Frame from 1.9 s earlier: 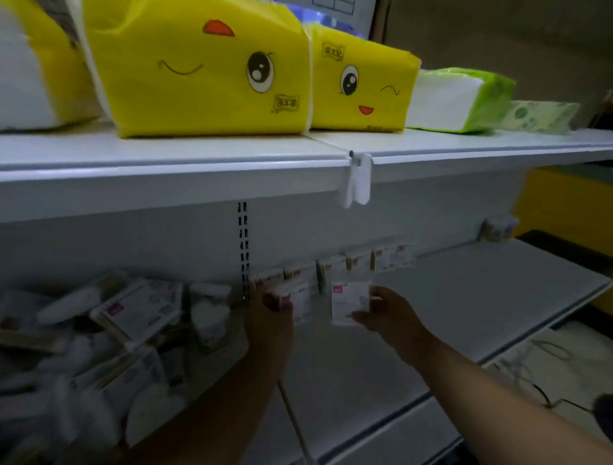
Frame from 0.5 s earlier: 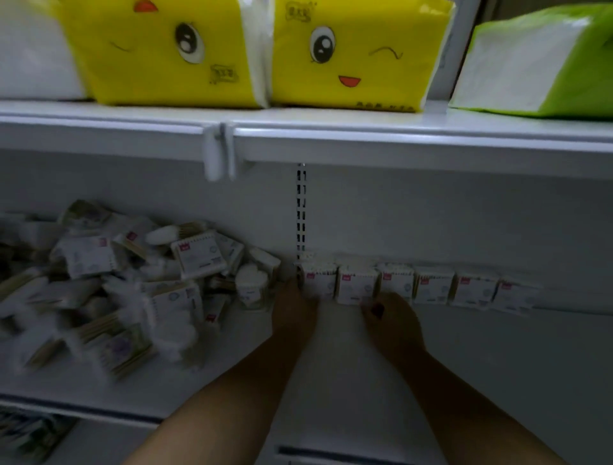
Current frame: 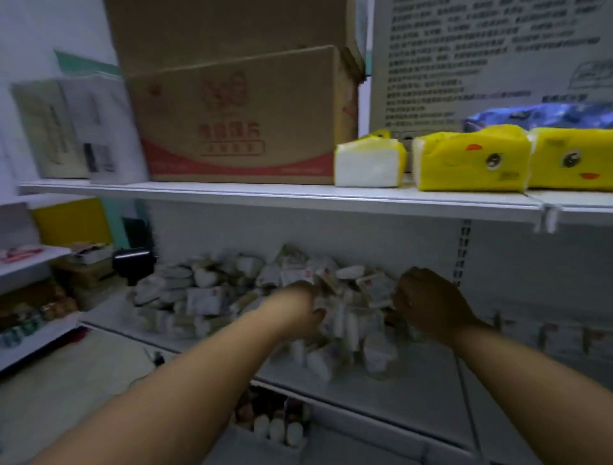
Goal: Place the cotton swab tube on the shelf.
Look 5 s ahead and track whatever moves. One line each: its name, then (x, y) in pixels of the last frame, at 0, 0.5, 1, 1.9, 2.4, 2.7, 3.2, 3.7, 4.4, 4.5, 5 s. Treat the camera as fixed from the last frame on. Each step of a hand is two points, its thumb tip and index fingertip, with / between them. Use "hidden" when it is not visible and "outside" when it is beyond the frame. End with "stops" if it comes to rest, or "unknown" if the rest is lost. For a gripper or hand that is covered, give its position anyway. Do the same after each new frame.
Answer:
heart-shaped cotton swab tube: hidden hidden hidden hidden (159, 228) (171, 225) (292, 313) (475, 332) outside outside outside
heart-shaped cotton swab tube: hidden hidden (232, 259) (224, 241) (219, 234) (212, 235) (363, 327) (581, 389) outside outside outside
left hand: (326, 305)/(319, 287) (148, 301)/(143, 273) (159, 261)/(160, 243) (199, 259)/(187, 262) (185, 227)/(187, 230) (201, 211)/(208, 217) (321, 297)/(334, 309) (515, 309)/(503, 326) outside outside outside
right hand: (393, 290)/(402, 292) (229, 291)/(228, 267) (232, 268)/(237, 250) (218, 252)/(236, 233) (217, 243)/(233, 232) (216, 235)/(234, 225) (369, 321)/(378, 305) (611, 362)/(571, 362) outside outside outside

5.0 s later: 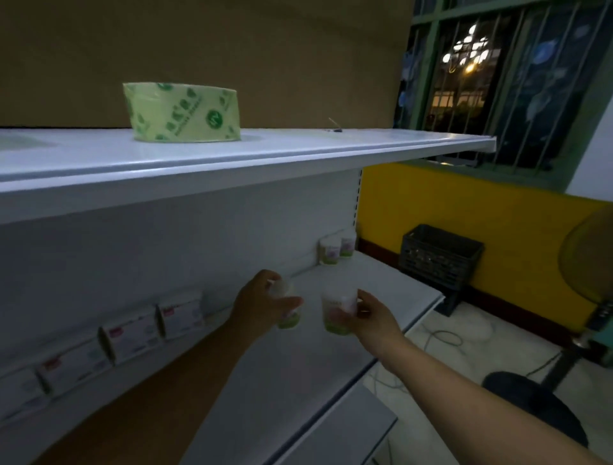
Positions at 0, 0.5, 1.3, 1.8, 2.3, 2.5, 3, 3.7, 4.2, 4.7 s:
heart-shaped cotton swab tube: (285, 304) (289, 276) (290, 265) stops
heart-shaped cotton swab tube: (339, 310) (325, 270) (307, 258) (312, 254) stops
left hand: (300, 298)/(281, 280) (306, 288)/(278, 264) (308, 269)/(282, 260) (307, 274)/(282, 270) (103, 389)/(40, 355) unknown
right hand: (329, 305)/(337, 294) (318, 274)/(327, 269) (310, 262)/(320, 275) (317, 261)/(327, 276) (193, 351)/(168, 331) outside unknown

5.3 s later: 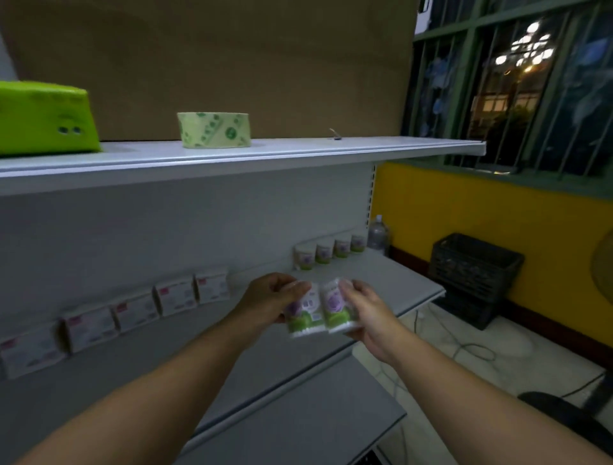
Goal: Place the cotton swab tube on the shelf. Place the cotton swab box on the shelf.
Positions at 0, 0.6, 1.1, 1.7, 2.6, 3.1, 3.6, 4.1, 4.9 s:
heart-shaped cotton swab tube: (305, 310) (353, 256) (360, 243) (357, 245) hidden hidden hidden hidden (351, 250)
heart-shaped cotton swab tube: (338, 306) (380, 247) (380, 232) (383, 232) hidden hidden hidden hidden hidden
white cotton swab box with red logo: hidden hidden hidden hidden hidden outside outside outside (46, 370)
white cotton swab box with red logo: hidden hidden hidden hidden hidden outside outside outside (134, 339)
left hand: (306, 283)/(303, 287) (364, 265)/(347, 251) (365, 250)/(349, 237) (365, 255)/(342, 246) outside outside outside outside (34, 363)/(34, 341)
right hand: (336, 281)/(336, 280) (375, 263)/(382, 250) (366, 248)/(363, 239) (364, 247)/(367, 236) (74, 416)/(13, 388) outside outside outside (127, 350)/(137, 340)

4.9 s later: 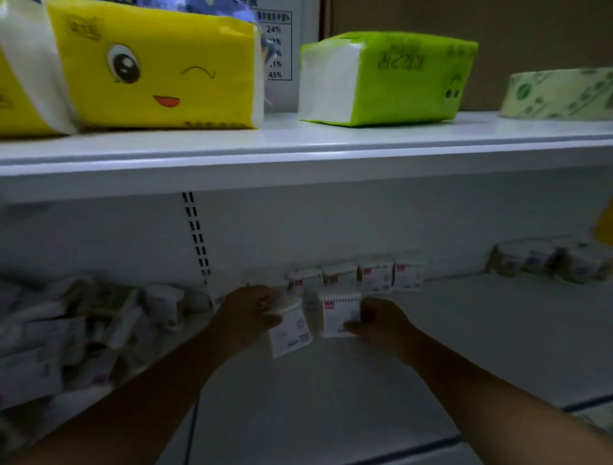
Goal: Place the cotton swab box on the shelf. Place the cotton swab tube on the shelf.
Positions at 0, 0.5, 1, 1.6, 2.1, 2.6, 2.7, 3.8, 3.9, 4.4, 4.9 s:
white cotton swab box with red logo: (288, 327) (317, 293) (310, 294) stops
white cotton swab box with red logo: (340, 314) (345, 289) (313, 296) (347, 286) stops
white cotton swab box with red logo: hidden hidden hidden hidden (196, 324) (362, 318) (380, 319) (371, 287) (375, 285) (387, 282) (387, 282)
white cotton swab box with red logo: (165, 305) (165, 305) (165, 305) (164, 301) (236, 323) (458, 311) (469, 311) (414, 278) stops
left hand: (276, 317)/(271, 296) (310, 280)/(308, 267) (254, 285)/(251, 267) (127, 331)/(118, 321) (154, 329)/(141, 308) (358, 322)/(355, 310) (380, 319)/(380, 310) (388, 271)/(373, 253) (391, 270)/(372, 247) (248, 345)/(208, 300) unknown
right hand: (344, 326)/(347, 316) (353, 294)/(360, 275) (316, 289)/(329, 296) (164, 311)/(177, 296) (244, 326)/(254, 305) (446, 319)/(454, 306) (462, 318)/(470, 306) (410, 289)/(417, 278) (416, 293)/(421, 273) (373, 337)/(354, 322) outside

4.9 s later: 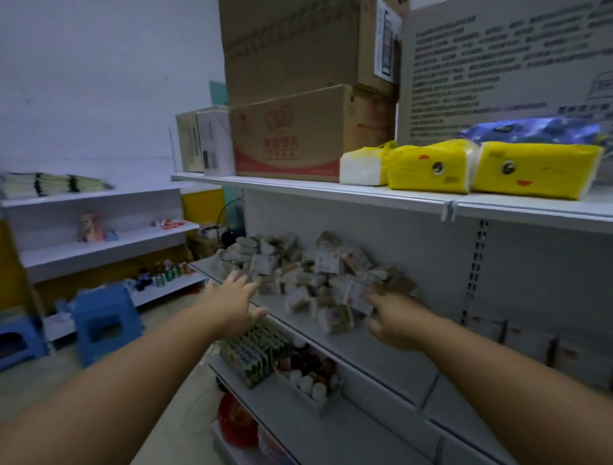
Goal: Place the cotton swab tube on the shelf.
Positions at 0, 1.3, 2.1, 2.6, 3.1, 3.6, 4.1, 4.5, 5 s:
heart-shaped cotton swab tube: hidden (318, 301) (332, 301) (550, 421) outside outside outside outside outside
heart-shaped cotton swab tube: hidden (341, 308) (377, 332) outside outside outside outside outside outside
left hand: (269, 305)/(261, 279) (314, 305)/(316, 287) (336, 274)/(339, 285) (558, 449)/(564, 380) outside outside outside outside outside
right hand: (362, 318)/(356, 288) (334, 314)/(349, 302) (371, 330)/(377, 317) (611, 459)/outside outside outside outside outside outside

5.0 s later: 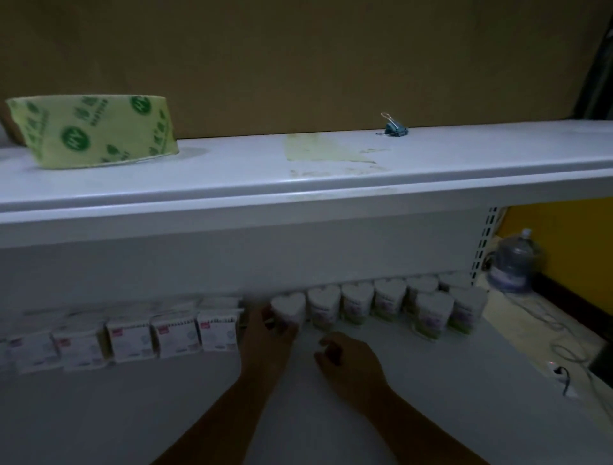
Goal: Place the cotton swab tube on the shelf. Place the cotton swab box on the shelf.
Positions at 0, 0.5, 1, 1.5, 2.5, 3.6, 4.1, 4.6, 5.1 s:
left hand: (298, 322)/(281, 306) (295, 331)/(274, 315) outside outside outside outside outside outside outside
right hand: (316, 351)/(318, 337) (325, 345)/(326, 350) (67, 446)/(75, 397) outside outside outside outside outside unknown

